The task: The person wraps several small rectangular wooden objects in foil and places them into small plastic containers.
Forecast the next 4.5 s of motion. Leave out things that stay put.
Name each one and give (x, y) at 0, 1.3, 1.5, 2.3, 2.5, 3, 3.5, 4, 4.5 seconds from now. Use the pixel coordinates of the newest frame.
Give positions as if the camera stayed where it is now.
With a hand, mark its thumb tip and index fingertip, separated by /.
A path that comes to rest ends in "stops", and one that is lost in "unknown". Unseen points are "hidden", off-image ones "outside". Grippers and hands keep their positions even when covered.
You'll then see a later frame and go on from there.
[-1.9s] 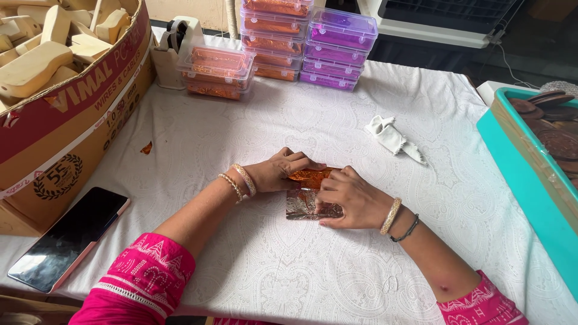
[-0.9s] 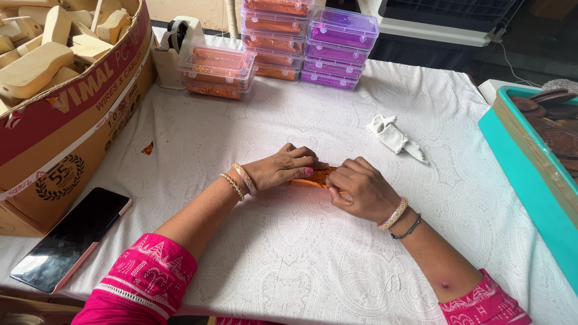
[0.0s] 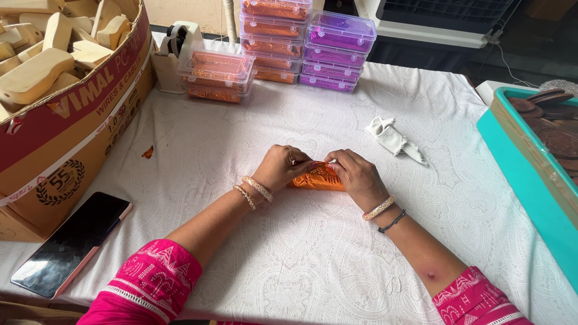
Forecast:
orange foil wrapper with wooden piece: (318, 178) (321, 179) (324, 180) (329, 179) (330, 177) (324, 174) (321, 168) stops
left hand: (313, 165)/(313, 162) (306, 158)/(309, 156) (322, 180)/(327, 165) (319, 180)/(325, 167) (321, 178)/(325, 165) (308, 189)/(319, 161) (310, 176)/(309, 157) (308, 171)/(305, 157) (310, 168)/(308, 152)
right hand: (331, 167)/(328, 158) (339, 164)/(329, 169) (339, 163)/(328, 168) (335, 182)/(333, 165) (335, 187)/(333, 169) (337, 177)/(336, 165) (338, 161)/(335, 162) (344, 155)/(340, 160) (371, 145)/(360, 149)

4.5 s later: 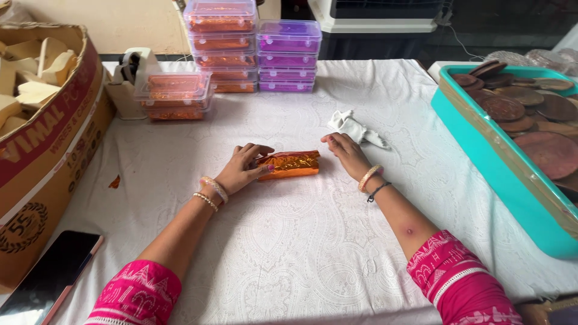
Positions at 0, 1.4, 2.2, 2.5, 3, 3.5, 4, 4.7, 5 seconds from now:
orange foil wrapper with wooden piece: (289, 165) (290, 185) (294, 178) stops
left hand: (275, 167)/(273, 153) (280, 180)/(280, 148) (282, 176)/(276, 157) (278, 174)/(274, 160) (269, 178)/(281, 168) (277, 162)/(276, 143) (280, 169)/(278, 149) stops
right hand: (330, 136)/(323, 143) (297, 161)/(293, 156) (300, 170)/(298, 166) (302, 174)/(304, 168) (303, 172)/(305, 167) (306, 170)/(307, 169) (300, 167)/(307, 164) (312, 171)/(303, 150) (310, 173)/(311, 163)

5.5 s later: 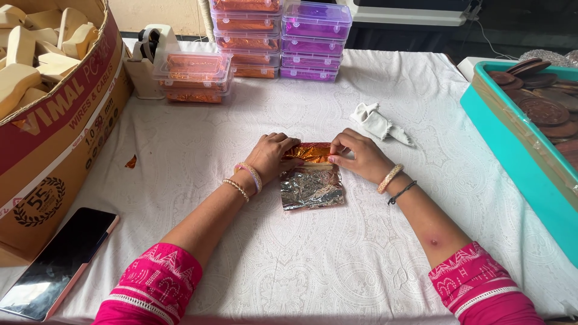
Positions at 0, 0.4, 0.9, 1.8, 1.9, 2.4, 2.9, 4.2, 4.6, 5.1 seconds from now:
left hand: (301, 163)/(299, 143) (301, 164)/(299, 143) (290, 150)/(289, 140) (289, 172)/(292, 145) (289, 174)/(294, 147) (289, 178)/(296, 152) (292, 175)/(298, 156) (290, 179)/(298, 156) (299, 170)/(293, 158) (295, 157)/(290, 155)
right hand: (332, 155)/(336, 148) (313, 156)/(312, 141) (312, 161)/(311, 145) (315, 172)/(310, 144) (315, 175)/(311, 145) (315, 178)/(312, 148) (314, 180)/(313, 150) (319, 197)/(321, 193) (316, 157)/(316, 152) (314, 153)/(314, 150)

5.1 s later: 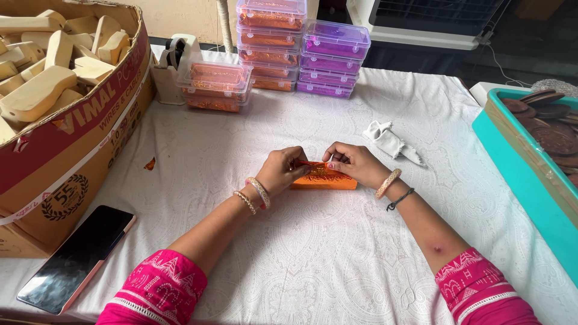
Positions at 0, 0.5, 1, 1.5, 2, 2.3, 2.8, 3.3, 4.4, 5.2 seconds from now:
orange foil wrapper with wooden piece: (322, 177) (323, 180) (326, 180) (324, 177) (327, 173) (324, 168) (320, 169) (318, 166) (324, 163) (324, 163)
left hand: (308, 169)/(303, 166) (303, 168)/(309, 167) (308, 185)/(307, 171) (306, 185)/(304, 170) (309, 194)/(321, 164) (306, 183)/(309, 158) (307, 171)/(300, 160) (308, 171)/(299, 155) (454, 260)/(480, 259) outside
right hand: (327, 166)/(327, 164) (329, 166)/(321, 169) (338, 166)/(333, 171) (335, 195)/(329, 170) (336, 186)/(331, 167) (334, 174)/(327, 162) (334, 158)/(334, 163) (348, 150)/(341, 154) (352, 189)/(355, 175) (348, 191)/(350, 172)

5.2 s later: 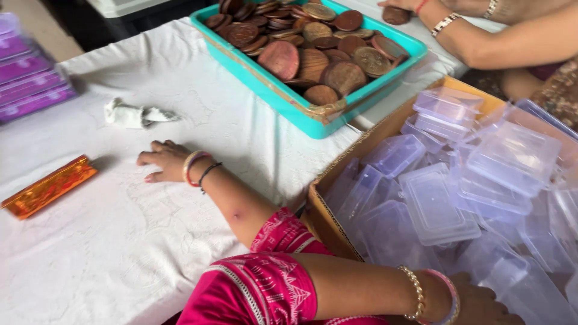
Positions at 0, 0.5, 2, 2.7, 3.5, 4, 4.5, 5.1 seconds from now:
white cloth rag: (136, 115) (136, 115) outside (59, 224) outside (28, 173) (9, 173) outside
clear hinged plastic container: (495, 275) (366, 190) (85, 221) (67, 230) (113, 199) (49, 234) (74, 252) (39, 164)
left hand: outside (310, 154)/(310, 126) (8, 203)/(35, 200) outside/(24, 200) (32, 191)/(54, 185) outside/(14, 204) (23, 206)/(26, 206) (5, 227)/outside
right hand: (147, 182)/(139, 164) (170, 178)/(161, 164) (38, 204)/(5, 205) (113, 211)/(107, 217) outside (55, 146)/(78, 143) (47, 183)/(46, 166) (42, 138)/(51, 111)

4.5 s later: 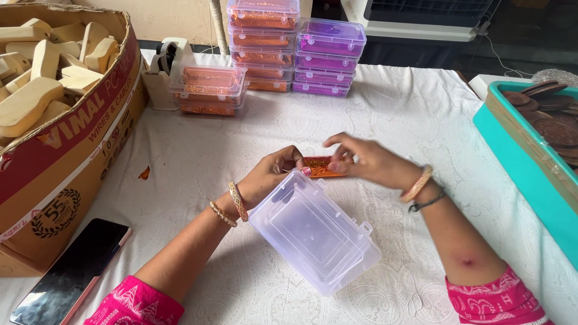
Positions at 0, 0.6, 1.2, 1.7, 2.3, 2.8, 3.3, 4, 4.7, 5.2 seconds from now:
orange foil wrapper with wooden piece: (322, 167) (322, 167) (322, 167) (320, 169) (321, 169) (347, 145) (313, 168) (312, 180) (311, 186) (315, 188)
white cloth rag: (375, 170) (429, 185) stops
clear hinged plastic container: (313, 231) (324, 147) (283, 126) (242, 126) (242, 132) (250, 142) (302, 163) stops
left hand: (306, 173)/(301, 172) (314, 192)/(296, 132) (237, 120)/(243, 111) (198, 106)/(205, 110) (200, 111)/(206, 115) (211, 116)/(217, 120) (261, 137)/(249, 127) (299, 197)/(299, 172) (306, 196)/(293, 186) (305, 198)/(296, 185)
right hand: (331, 168)/(325, 149) (348, 133)/(353, 112) (331, 140)/(339, 133) (332, 178)/(327, 157) (332, 179)/(328, 161) (358, 159)/(357, 143) (327, 175)/(324, 156) (323, 193)/(315, 171) (328, 198)/(317, 177) (332, 196)/(319, 177)

